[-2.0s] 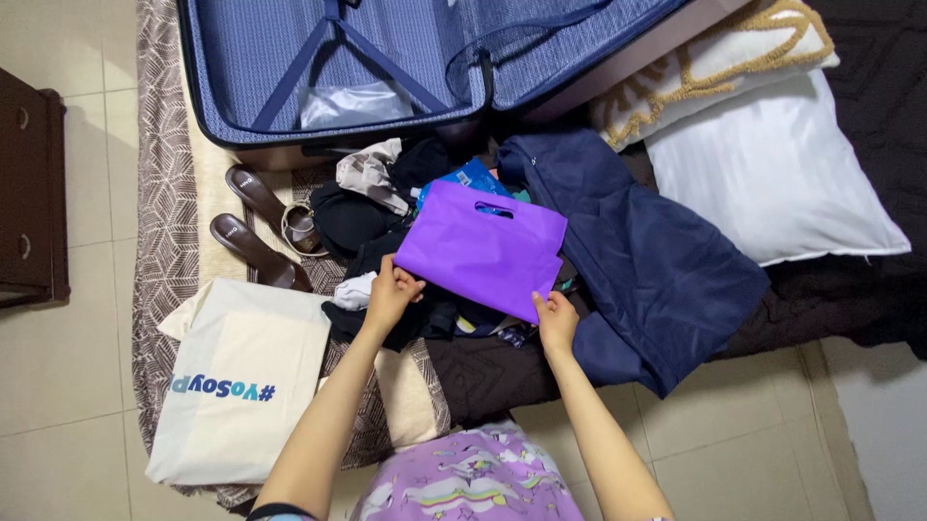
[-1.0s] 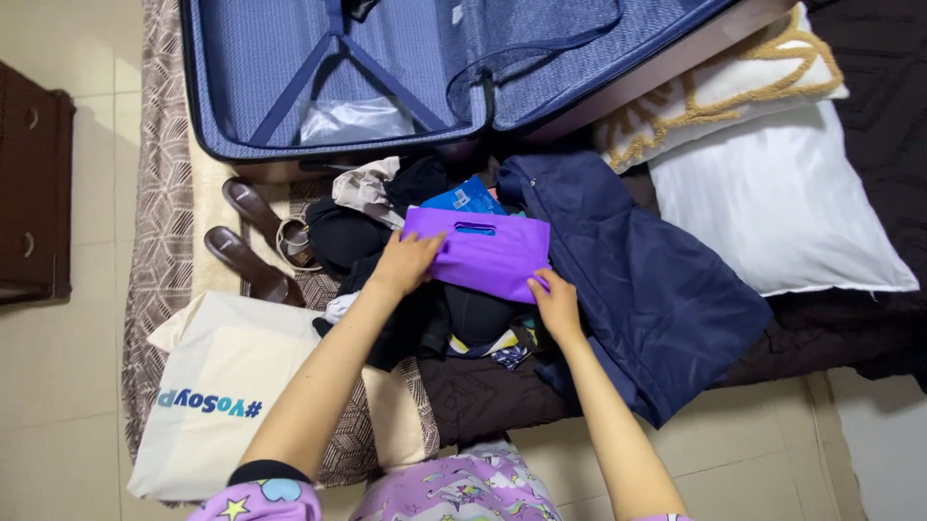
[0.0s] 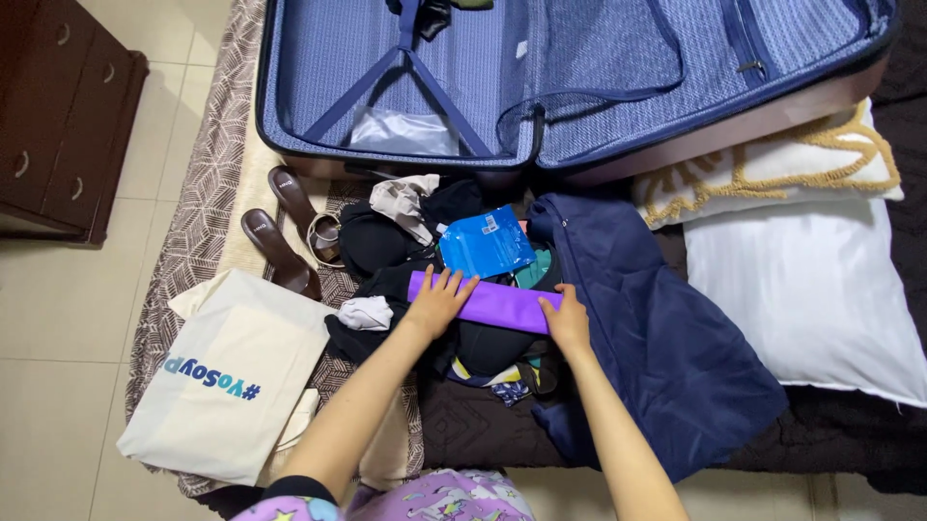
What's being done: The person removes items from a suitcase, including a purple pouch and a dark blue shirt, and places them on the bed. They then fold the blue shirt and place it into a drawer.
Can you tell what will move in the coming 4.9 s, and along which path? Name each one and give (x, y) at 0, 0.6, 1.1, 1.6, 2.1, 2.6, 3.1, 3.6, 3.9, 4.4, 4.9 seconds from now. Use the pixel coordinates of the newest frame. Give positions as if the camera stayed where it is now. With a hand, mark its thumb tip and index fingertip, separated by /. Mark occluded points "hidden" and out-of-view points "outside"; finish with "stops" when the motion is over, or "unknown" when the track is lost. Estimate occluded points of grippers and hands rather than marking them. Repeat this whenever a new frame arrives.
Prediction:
purple bag with cut-out handle: (488, 304) (454, 350) (393, 371) (382, 350) (374, 298) stops
left hand: (447, 319)/(477, 277) (389, 353)/(395, 327) (284, 416)/(267, 379) (72, 482)/(68, 451) outside outside outside (27, 79)/(49, 75) (91, 29)/(115, 28) outside outside
right hand: (540, 299)/(558, 286) (489, 354)/(470, 331) (420, 385)/(424, 349) (306, 356)/(328, 315) (197, 319)/(224, 288) (212, 270)/(243, 249) (186, 214)/(217, 193) (172, 154)/(205, 147) (203, 113)/(234, 109) (294, 67)/(318, 85) (350, 52)/(365, 64)

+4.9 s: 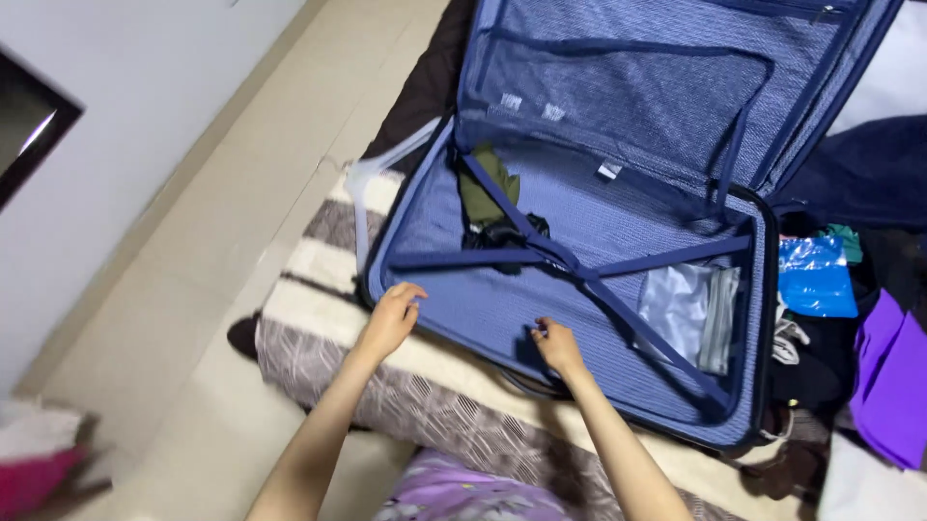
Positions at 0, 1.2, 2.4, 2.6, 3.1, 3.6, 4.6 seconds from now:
olive green garment: (488, 185) (482, 221) (564, 263) (632, 289) (810, 406) (808, 425) (808, 425)
shiny black garment: (507, 242) (500, 279) (619, 334) (685, 363) (923, 484) (823, 451) (864, 462)
navy mesh suitcase divider: (616, 116) (616, 116) (616, 116) (616, 116) (616, 116) (616, 116) (587, 129)
left hand: (415, 305)/(423, 295) (486, 245)/(459, 229) (510, 271)/(542, 267) (594, 291)/(618, 294) (769, 382)/(777, 383) (700, 371)/(703, 364) (454, 158)/(428, 148)
right hand: (530, 327)/(536, 317) (499, 305)/(495, 282) (645, 344)/(599, 332) (720, 381)/(678, 367) outside/(926, 466) (836, 443)/(847, 448) (685, 230)/(725, 212)

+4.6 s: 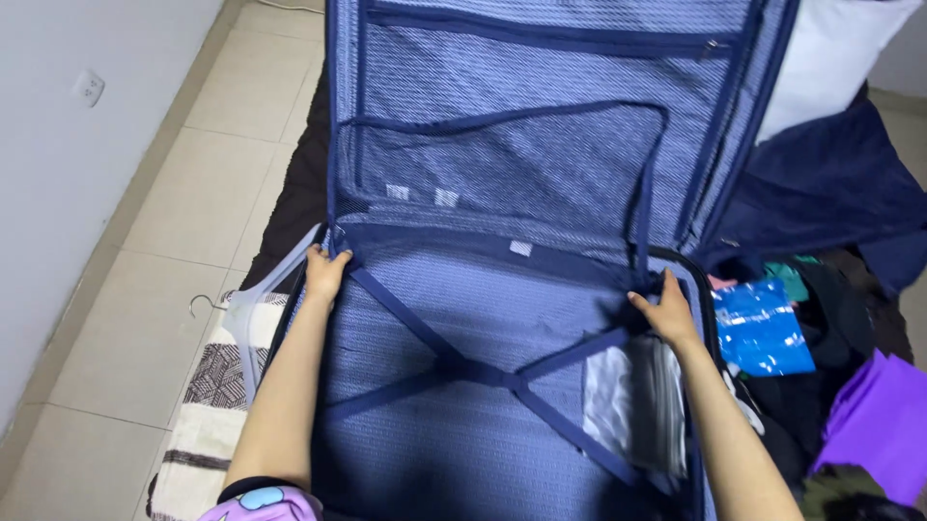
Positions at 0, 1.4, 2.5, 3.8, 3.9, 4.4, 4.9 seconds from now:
navy mesh suitcase divider: (495, 195) (467, 365) (472, 339) (464, 326) (464, 326) (449, 325) (425, 347)
left hand: (348, 250)/(317, 240) (248, 460)/(258, 451) (316, 430)/(306, 412) (266, 325)/(257, 317) (268, 326)/(260, 322) (263, 322)/(255, 321) (250, 324)/(252, 310)
right hand: (629, 292)/(670, 264) (671, 500)/(662, 493) (620, 485)/(618, 468) (312, 228)/(320, 211) (307, 224)/(316, 207) (318, 216)/(323, 216) (281, 330)/(275, 320)

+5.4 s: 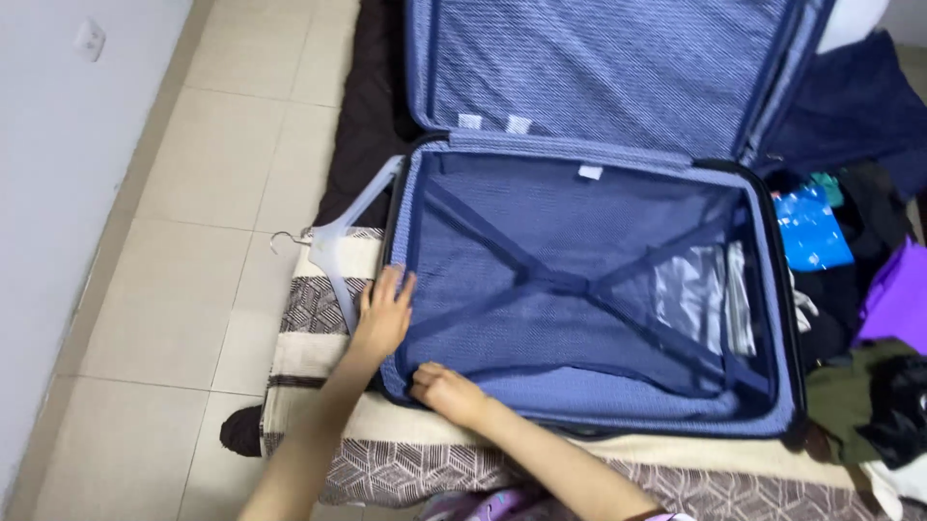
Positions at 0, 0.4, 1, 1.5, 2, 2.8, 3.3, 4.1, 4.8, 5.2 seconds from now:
navy mesh suitcase divider: (572, 275) (584, 294) (606, 305) (620, 302) (632, 273) (614, 265) (605, 261) stops
translucent white hanger: (333, 243) (333, 243) (333, 243) (333, 243) (333, 243) (333, 243) (333, 243) (333, 243) (365, 215) (376, 225)
left hand: (410, 303)/(399, 267) (424, 394)/(439, 376) (634, 422)/(633, 401) (694, 416)/(690, 396) (750, 404)/(741, 405) (739, 409)/(726, 407) (737, 411)/(718, 404) (519, 393)/(512, 356) (336, 431)/(326, 404) (270, 400)/(262, 378)
right hand: (422, 400)/(420, 395) (533, 409)/(521, 403) (694, 425)/(692, 420) (793, 416)/(812, 413) (807, 390)/(824, 390) (749, 173)/(753, 170) (748, 228)/(745, 219) (601, 340)/(597, 308) (392, 298)/(387, 280) (387, 305)/(389, 270)

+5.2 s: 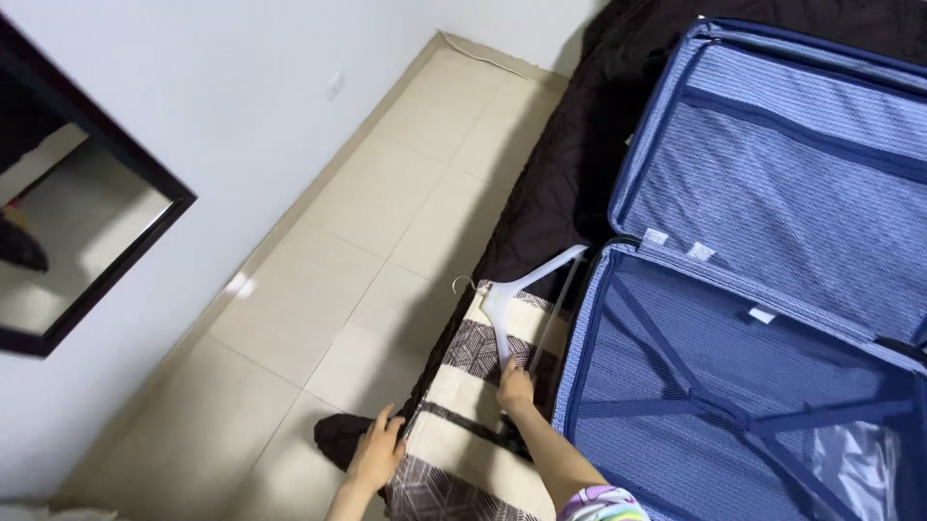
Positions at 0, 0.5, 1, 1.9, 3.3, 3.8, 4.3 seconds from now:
translucent white hanger: (510, 301) (526, 276) outside outside hidden hidden outside
left hand: (403, 441)/(400, 417) (484, 356)/(488, 340) (692, 515)/(696, 495) outside outside outside outside
right hand: (507, 382)/(517, 349) (510, 389)/(528, 366) outside outside unknown

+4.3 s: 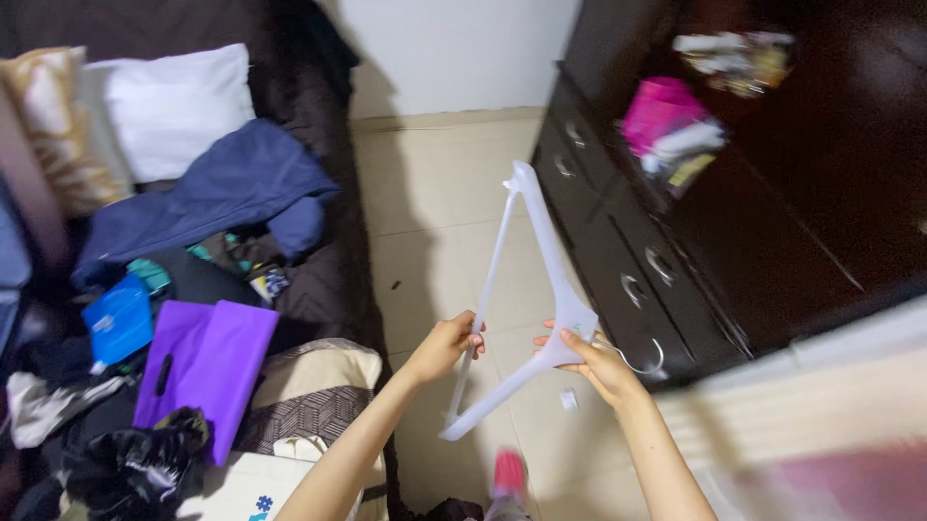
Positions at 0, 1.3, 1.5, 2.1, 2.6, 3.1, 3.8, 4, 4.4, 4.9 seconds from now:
translucent white hanger: (547, 316) outside outside outside outside stops
dark blue garment: (225, 195) (225, 195) (225, 195) (225, 195) (179, 112) (161, 109) outside outside outside outside
left hand: (480, 334)/(481, 332) (269, 89)/(266, 88) (231, 98)/(228, 99) (232, 199)/(234, 210) (178, 124)/(175, 133) (92, 159)/(105, 167) (141, 115)/(138, 120) (42, 159)/(35, 164) outside outside
right hand: (565, 330)/(550, 325) (313, 38)/(307, 41) (265, 4)/(261, 8) (190, 21)/(176, 17) (176, 59)/(153, 54) (127, 80)/(103, 80) outside outside outside outside

